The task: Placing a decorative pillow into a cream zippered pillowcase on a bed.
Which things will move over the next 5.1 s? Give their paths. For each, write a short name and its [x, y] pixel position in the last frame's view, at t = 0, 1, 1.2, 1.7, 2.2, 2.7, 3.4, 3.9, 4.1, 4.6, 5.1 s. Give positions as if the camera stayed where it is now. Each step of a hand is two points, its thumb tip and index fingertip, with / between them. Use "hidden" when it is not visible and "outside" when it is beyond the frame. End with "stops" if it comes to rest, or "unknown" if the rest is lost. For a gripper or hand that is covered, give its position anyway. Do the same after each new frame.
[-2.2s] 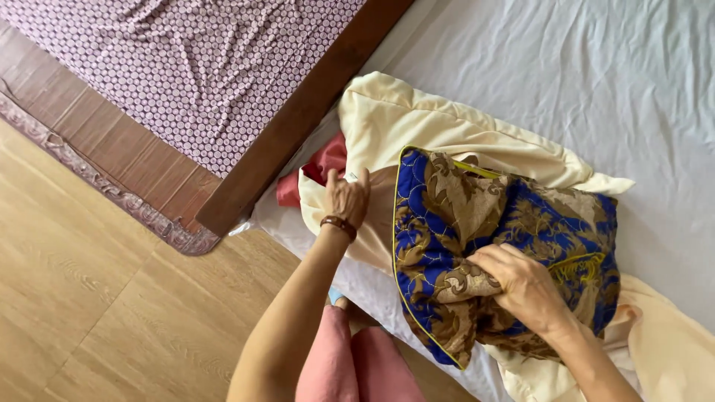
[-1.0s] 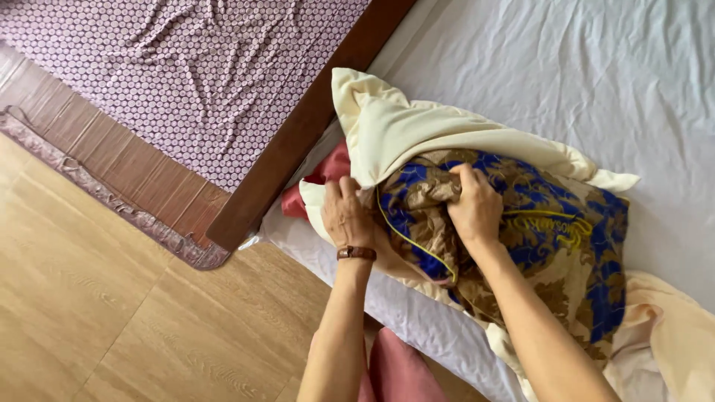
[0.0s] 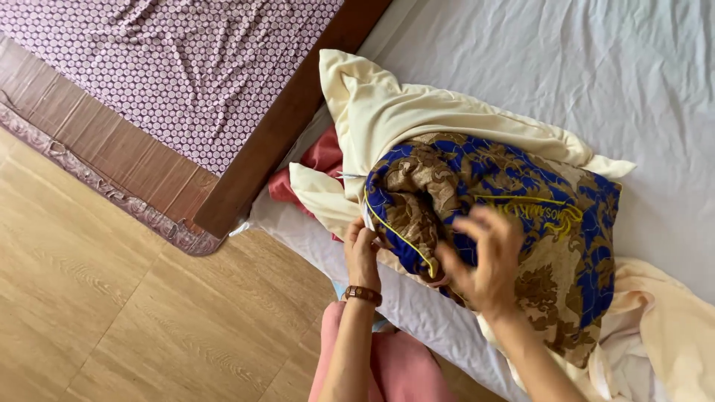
blue and gold patterned pillow: [500, 234] [482, 231] [481, 232] [486, 244] [500, 238] [524, 246] [517, 247] [530, 248] stops
cream zippered pillowcase: [425, 121] [411, 123] [410, 122] [414, 130] [421, 127] [441, 123] [441, 123] [424, 123] [428, 133] [452, 165] [435, 164]
left hand: [372, 228]/[374, 217] [378, 231]/[375, 228] [361, 229]/[356, 222] [346, 211]/[339, 202] [366, 213]/[362, 202] [465, 243]/[474, 212] [403, 200]/[403, 200] [364, 163]/[364, 156] [397, 179]/[393, 177] [403, 198]/[409, 192] [374, 229]/[352, 214]
right hand: [436, 248]/[460, 217] [401, 191]/[356, 228] [376, 204]/[358, 242] [376, 247]/[365, 206] [396, 212]/[390, 186] [613, 288]/[645, 302] [545, 277]/[585, 269] [442, 164]/[445, 150] [413, 165]/[416, 125] [572, 192]/[587, 169] [525, 206]/[542, 191]

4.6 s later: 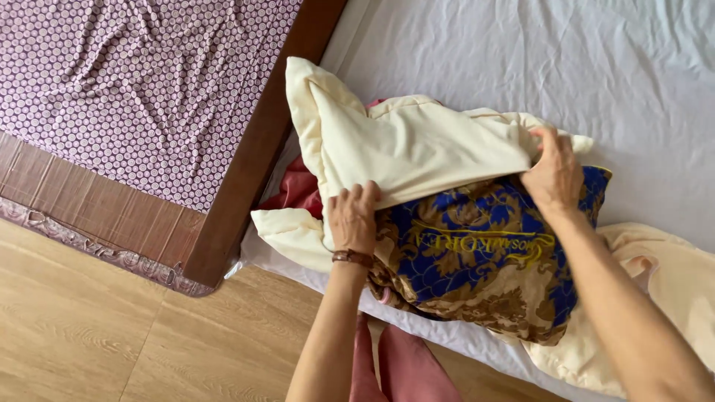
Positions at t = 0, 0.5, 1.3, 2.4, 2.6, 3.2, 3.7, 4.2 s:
blue and gold patterned pillow: [483, 246] [483, 246] [425, 300] [423, 271] [428, 277] [450, 270] [478, 257] [519, 229]
cream zippered pillowcase: [408, 156] [387, 160] [337, 164] [326, 148] [327, 147] [343, 152] [359, 156] [359, 156]
left hand: [365, 198]/[370, 192] [344, 235]/[317, 225] [337, 263]/[331, 262] [323, 251]/[320, 252] [333, 250]/[330, 252] [356, 271]/[345, 248] [472, 342]/[486, 299] [423, 216]/[448, 185]
right hand: [530, 160]/[539, 135] [485, 184]/[498, 166] [378, 180]/[382, 173] [364, 222]/[366, 209] [383, 206]/[384, 195] [421, 274]/[419, 257] [506, 279]/[480, 273] [503, 252]/[488, 248]

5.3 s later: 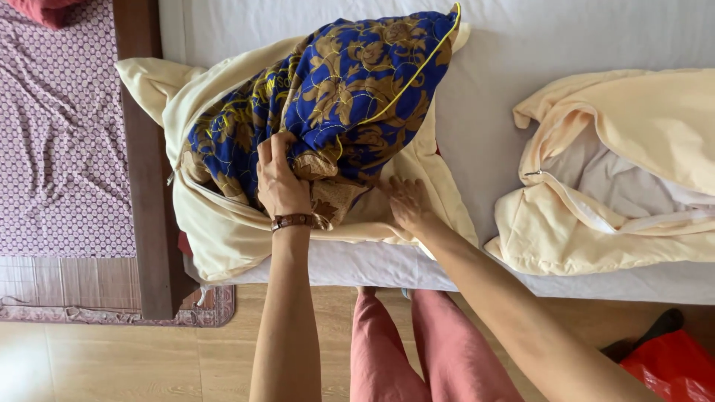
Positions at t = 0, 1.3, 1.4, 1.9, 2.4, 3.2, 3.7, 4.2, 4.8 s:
blue and gold patterned pillow: [315, 117] [305, 109] [302, 107] [290, 108] [290, 119] [363, 132] [326, 170] [341, 168] [345, 174]
cream zippered pillowcase: [318, 229] [358, 209] [364, 206] [369, 192] [396, 187] [438, 194] [391, 64] [363, 59] [349, 62]
left hand: [296, 178]/[289, 139] [282, 175]/[277, 136] [283, 175]/[277, 136] [281, 176]/[276, 140] [270, 184]/[265, 153] [410, 178]/[391, 140] [386, 148]/[395, 119] [417, 168]/[409, 124] [411, 158]/[413, 129]
right hand: [396, 206]/[384, 181] [409, 149]/[417, 151] [413, 133]/[418, 134] [418, 128]/[426, 120] [439, 112]/[445, 129] [494, 117]/[491, 132] [500, 135]/[496, 139] [444, 128]/[443, 119] [450, 121]/[449, 120]

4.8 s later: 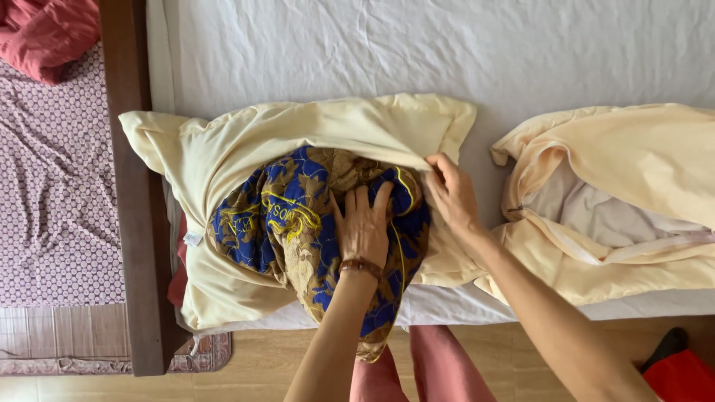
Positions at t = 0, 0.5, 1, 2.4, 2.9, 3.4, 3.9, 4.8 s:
blue and gold patterned pillow: [322, 229] [330, 222] [323, 210] [319, 163] [312, 157] [321, 170] [315, 202] [319, 203]
cream zippered pillowcase: [313, 134] [319, 129] [322, 141] [305, 241] [303, 239] [306, 242] stops
left hand: [386, 212]/[387, 183] [396, 260]/[387, 192] [350, 191]/[353, 154] [358, 253]/[355, 221] [352, 248]/[362, 210] [432, 241]/[428, 233] [421, 253]/[414, 243] [423, 237]/[428, 232]
right hand: [424, 171]/[424, 170] [414, 169]/[419, 156] [435, 194]/[437, 190] [390, 175]/[355, 162] [389, 170]/[352, 150] [394, 203]/[395, 193] [424, 222]/[418, 214] [484, 197]/[479, 200]

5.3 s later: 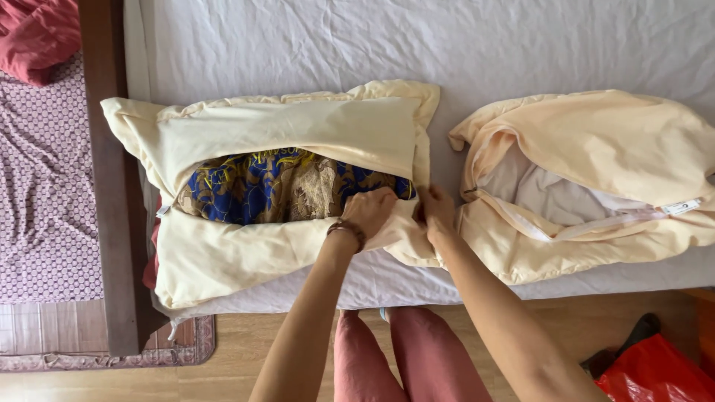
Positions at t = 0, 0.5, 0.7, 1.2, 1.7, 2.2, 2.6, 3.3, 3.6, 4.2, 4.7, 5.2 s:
blue and gold patterned pillow: [293, 188] [285, 197] [307, 201] [295, 188] [295, 200] [321, 204] [342, 197] [375, 196] [351, 194] [341, 193] [334, 202] [330, 195]
cream zippered pillowcase: [285, 229] [302, 163] [313, 163] [324, 217] [307, 169] [303, 185] [310, 183] [331, 188] [332, 176] [333, 178] [338, 187] [321, 190]
left hand: [386, 203]/[394, 199] [375, 205]/[379, 200] [393, 218]/[394, 216] [228, 226]/[211, 216] [227, 211]/[218, 212] [218, 226]/[210, 220] [228, 226]/[225, 220] [265, 224]/[260, 196] [323, 225]/[314, 192] [282, 238]/[277, 212] [284, 240]/[265, 197] [237, 237]/[230, 230]
right hand: [419, 189]/[416, 192] [467, 138]/[466, 137] [489, 126]/[494, 124] [296, 194]/[286, 170] [289, 240]/[277, 202] [281, 237]/[287, 201] [374, 204]/[378, 169] [418, 199]/[441, 157] [407, 203]/[427, 149] [415, 198]/[431, 178] [388, 222]/[395, 147] [264, 227]/[260, 219]

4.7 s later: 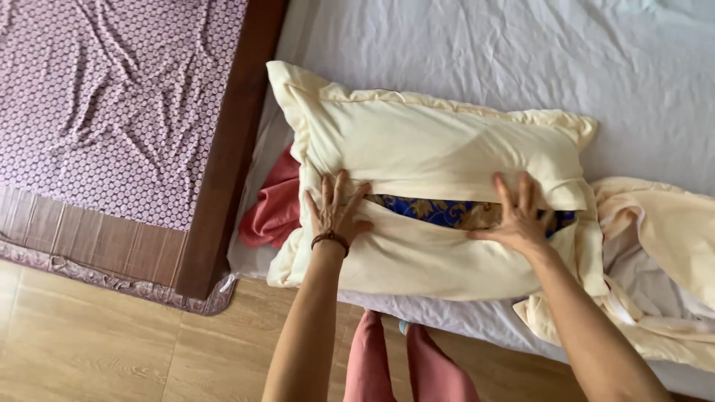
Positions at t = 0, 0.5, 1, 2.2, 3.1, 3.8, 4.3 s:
cream zippered pillowcase: [436, 195] [425, 194] [423, 194] [433, 192] [413, 180] [403, 179] [411, 180]
left hand: [370, 229]/[365, 183] [324, 212]/[318, 203] [327, 219]/[315, 195] [334, 195]/[327, 194] [553, 220]/[565, 213] [524, 205]/[533, 195] [531, 220]/[530, 200]
right hand: [468, 242]/[499, 174] [371, 214]/[371, 206] [358, 189]/[358, 193] [437, 230]/[444, 225] [557, 219]/[556, 209] [552, 202]/[555, 203] [544, 205]/[540, 195]

